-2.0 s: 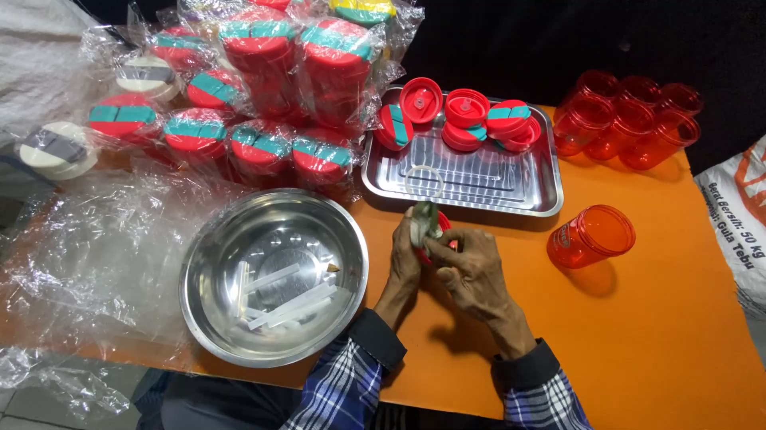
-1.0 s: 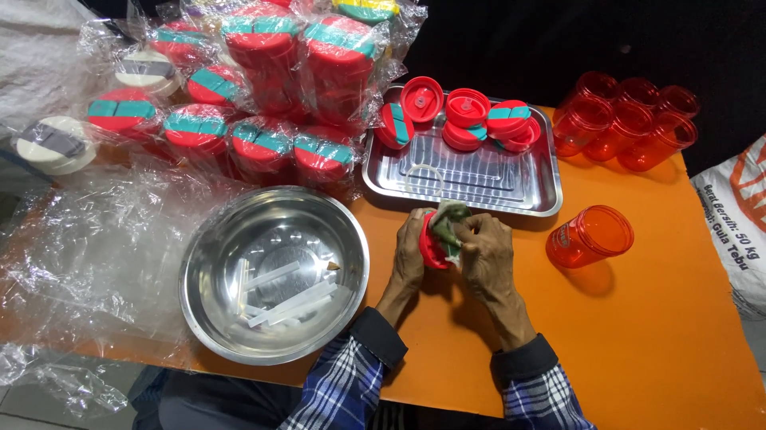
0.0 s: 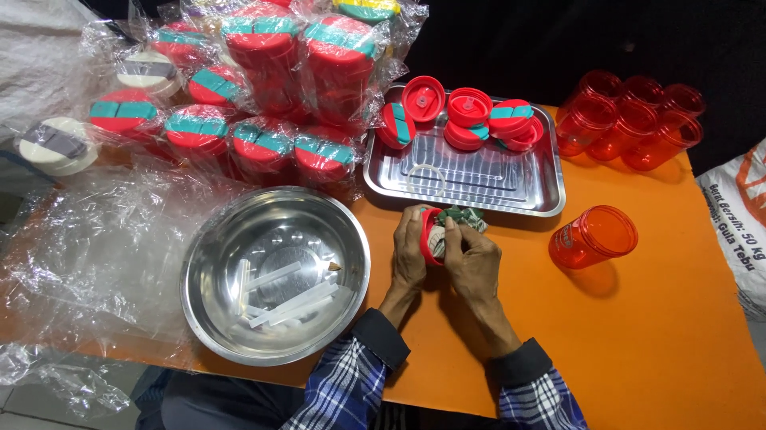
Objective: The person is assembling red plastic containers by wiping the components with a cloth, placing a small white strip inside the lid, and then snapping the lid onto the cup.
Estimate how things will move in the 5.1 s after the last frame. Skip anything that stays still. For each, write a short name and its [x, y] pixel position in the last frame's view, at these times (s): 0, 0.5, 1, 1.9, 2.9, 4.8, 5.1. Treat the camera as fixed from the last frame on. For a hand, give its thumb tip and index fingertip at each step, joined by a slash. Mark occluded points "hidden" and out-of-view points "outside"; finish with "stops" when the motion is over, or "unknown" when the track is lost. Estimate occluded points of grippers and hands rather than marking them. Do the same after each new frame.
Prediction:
red lid with teal flaps: [431, 236] [432, 235] [438, 228] [434, 229] [426, 233] [440, 221] [429, 249]
green leaf-patterned cloth: [455, 225] [456, 219] [479, 206] [446, 193] [437, 204] [404, 214] [422, 204]
left hand: [415, 212]/[438, 210] [422, 209]/[446, 214] [426, 208]/[433, 201] [443, 216]/[436, 204] [407, 201]/[430, 201] [408, 276]/[401, 259] [418, 218]/[435, 219]
right hand: [447, 222]/[446, 249] [451, 226]/[445, 226] [475, 217]/[495, 206] [459, 224]/[459, 217] [449, 233]/[452, 228] [403, 269]/[404, 223] [447, 232]/[432, 214]

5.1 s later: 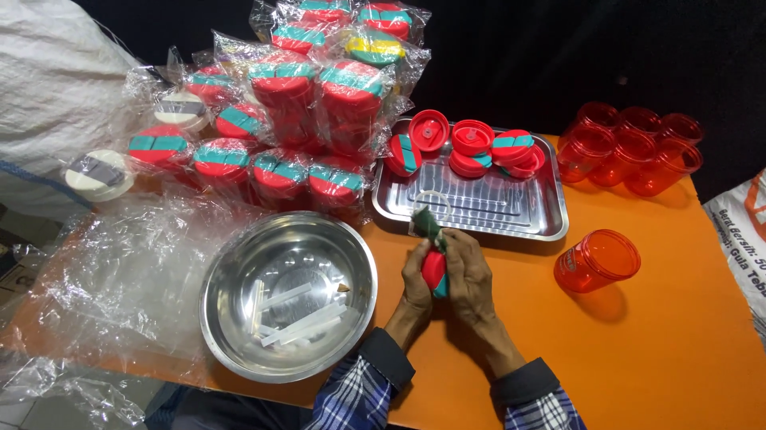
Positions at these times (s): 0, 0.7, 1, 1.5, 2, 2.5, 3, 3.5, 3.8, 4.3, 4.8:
red lid with teal flaps: [434, 271] [430, 245] [433, 255] [436, 269] [432, 259] [439, 261] [446, 262] [449, 272] [450, 277] [413, 251] [452, 271]
green leaf-patterned cloth: [426, 228] [455, 220] [419, 236] [440, 226] [448, 245] [433, 241] [458, 250] [430, 248] [454, 233] [436, 257] [459, 243]
left hand: [423, 242]/[440, 242] [403, 225]/[431, 230] [413, 234]/[436, 241] [434, 245]/[452, 251] [411, 234]/[442, 226] [411, 231]/[434, 244] [418, 243]/[444, 240] [400, 246]/[407, 233] [444, 249]/[461, 266] [396, 235]/[418, 229] [444, 246]/[461, 255]
right hand: [450, 254]/[436, 237] [450, 266]/[463, 228] [418, 284]/[420, 241] [444, 251]/[442, 230] [456, 247]/[440, 255] [427, 279]/[428, 249] [467, 246]/[461, 278] [426, 284]/[424, 251] [461, 256]/[450, 236] [430, 282]/[425, 259] [463, 252]/[458, 227]

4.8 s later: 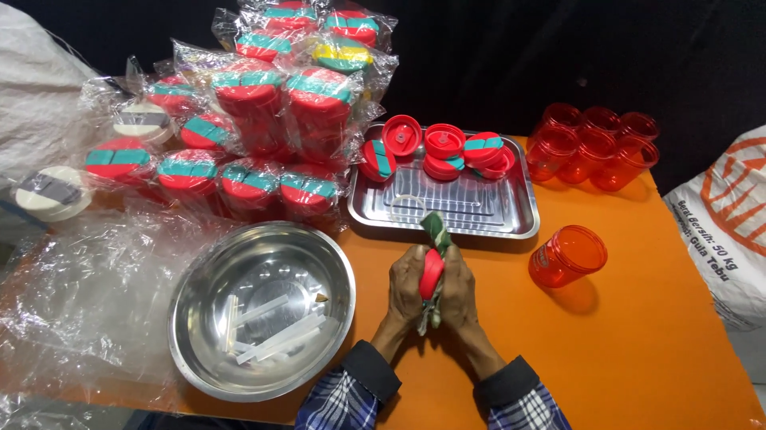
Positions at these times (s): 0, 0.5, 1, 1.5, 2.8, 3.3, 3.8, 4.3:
green leaf-patterned cloth: [437, 245] [441, 307] [504, 323] [488, 307] [521, 322] stops
translucent white straw strip: hidden hidden hidden hidden hidden [333, 241] [460, 239] [460, 237]
left hand: [420, 249]/[438, 257] [425, 254]/[421, 242] [462, 288]/[438, 259] [460, 292]/[433, 248] [248, 344]/[242, 301] [327, 329]/[303, 307] [445, 291]/[416, 243] [428, 275]/[419, 262]
right hand: [439, 254]/[433, 230] [435, 280]/[437, 262] [484, 340]/[517, 285] [469, 326]/[491, 286] [288, 304]/[281, 296] [351, 255]/[347, 243] [461, 252]/[470, 233] [447, 250]/[454, 237]

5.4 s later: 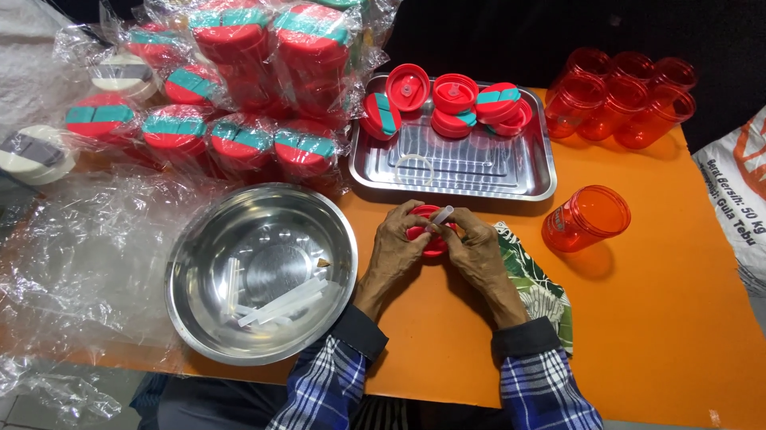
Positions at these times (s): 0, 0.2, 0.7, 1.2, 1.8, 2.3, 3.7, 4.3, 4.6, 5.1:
green leaf-patterned cloth: [535, 287] [535, 287] [535, 287] [535, 287] [535, 287] [535, 287] [535, 287] [535, 287] [535, 287] [510, 288]
left hand: [431, 236]/[432, 227] [430, 236]/[432, 228] [431, 232]/[434, 225] [430, 235]/[428, 232] [429, 234]/[432, 230] [432, 232]/[431, 230] [428, 231]/[430, 223] [425, 234]/[431, 222] [443, 240]/[427, 211] [450, 263]/[425, 199]
right hand: [431, 225]/[430, 217] [432, 225]/[431, 219] [430, 226]/[434, 221] [430, 225]/[427, 214] [431, 225]/[430, 220] [431, 224]/[432, 221] [424, 225]/[430, 212] [423, 226]/[433, 210] [451, 231]/[449, 204] [467, 249]/[478, 226]

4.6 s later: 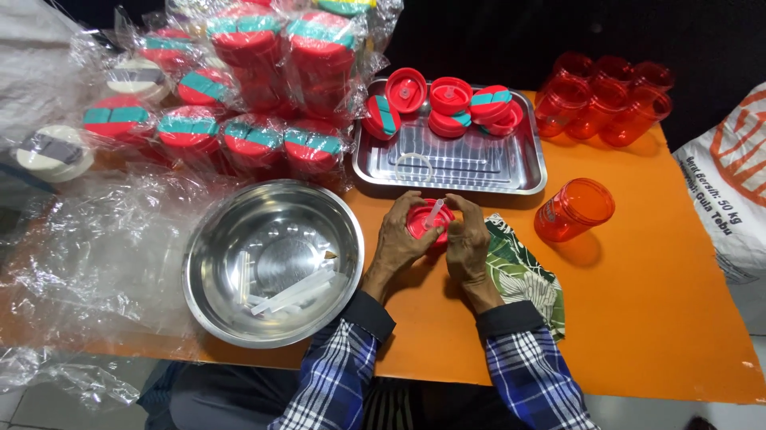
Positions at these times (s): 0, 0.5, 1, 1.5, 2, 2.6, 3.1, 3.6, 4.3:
red lid with teal flaps: [430, 222] [433, 222] [422, 214] [416, 208] [404, 208] [417, 205] [424, 205] [419, 209] [423, 216]
green leaf-patterned cloth: [523, 272] [505, 280] [485, 262] [472, 230] [455, 238] [438, 200] [467, 186] [436, 215] [450, 221]
translucent white straw strip: [434, 211] [433, 211] [417, 192] [412, 183] [409, 173] [457, 183] [451, 196] [457, 192] [452, 214]
left hand: [442, 231]/[426, 204] [449, 252]/[424, 193] [441, 224]/[410, 190] [427, 212]/[399, 191] [389, 191]/[396, 186] [441, 213]/[409, 178] [449, 223]/[411, 180] [417, 196]/[419, 197] [399, 185]/[431, 198]
right hand: [450, 221]/[448, 197] [465, 237]/[475, 216] [479, 281]/[484, 258] [478, 225]/[483, 199] [461, 254]/[449, 240] [449, 210]/[446, 192] [467, 205]/[466, 187] [444, 221]/[438, 204] [454, 215]/[444, 200]

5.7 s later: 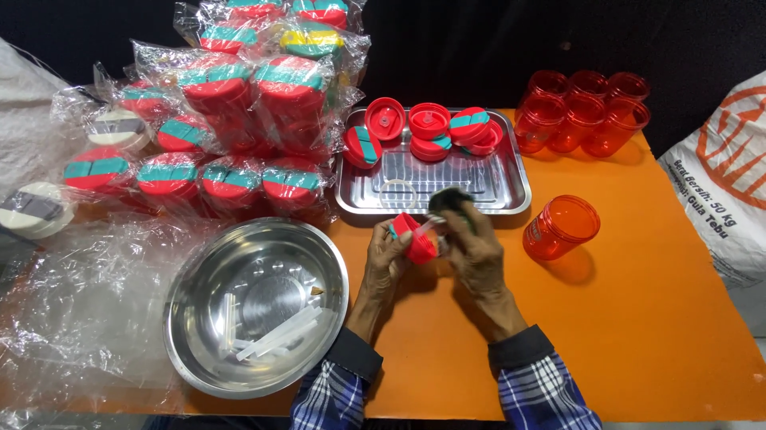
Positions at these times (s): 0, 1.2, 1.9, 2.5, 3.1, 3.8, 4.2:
green leaf-patterned cloth: [449, 205] [476, 210] [449, 231] [465, 228] [464, 232] [432, 210] [446, 198]
translucent white straw strip: [429, 226] [435, 212] [438, 210] [441, 222] [434, 232] [429, 227] [426, 224]
left hand: [407, 232]/[400, 221] [418, 238]/[395, 220] [438, 253]/[394, 214] [398, 226]/[412, 220] [385, 220]/[415, 227] [393, 223]/[398, 215] [408, 230]/[399, 214]
right hand: [442, 233]/[438, 215] [476, 214]/[479, 196] [451, 219]/[450, 208] [470, 212]/[466, 204] [448, 225]/[437, 218] [429, 237]/[426, 222] [442, 232]/[436, 213]

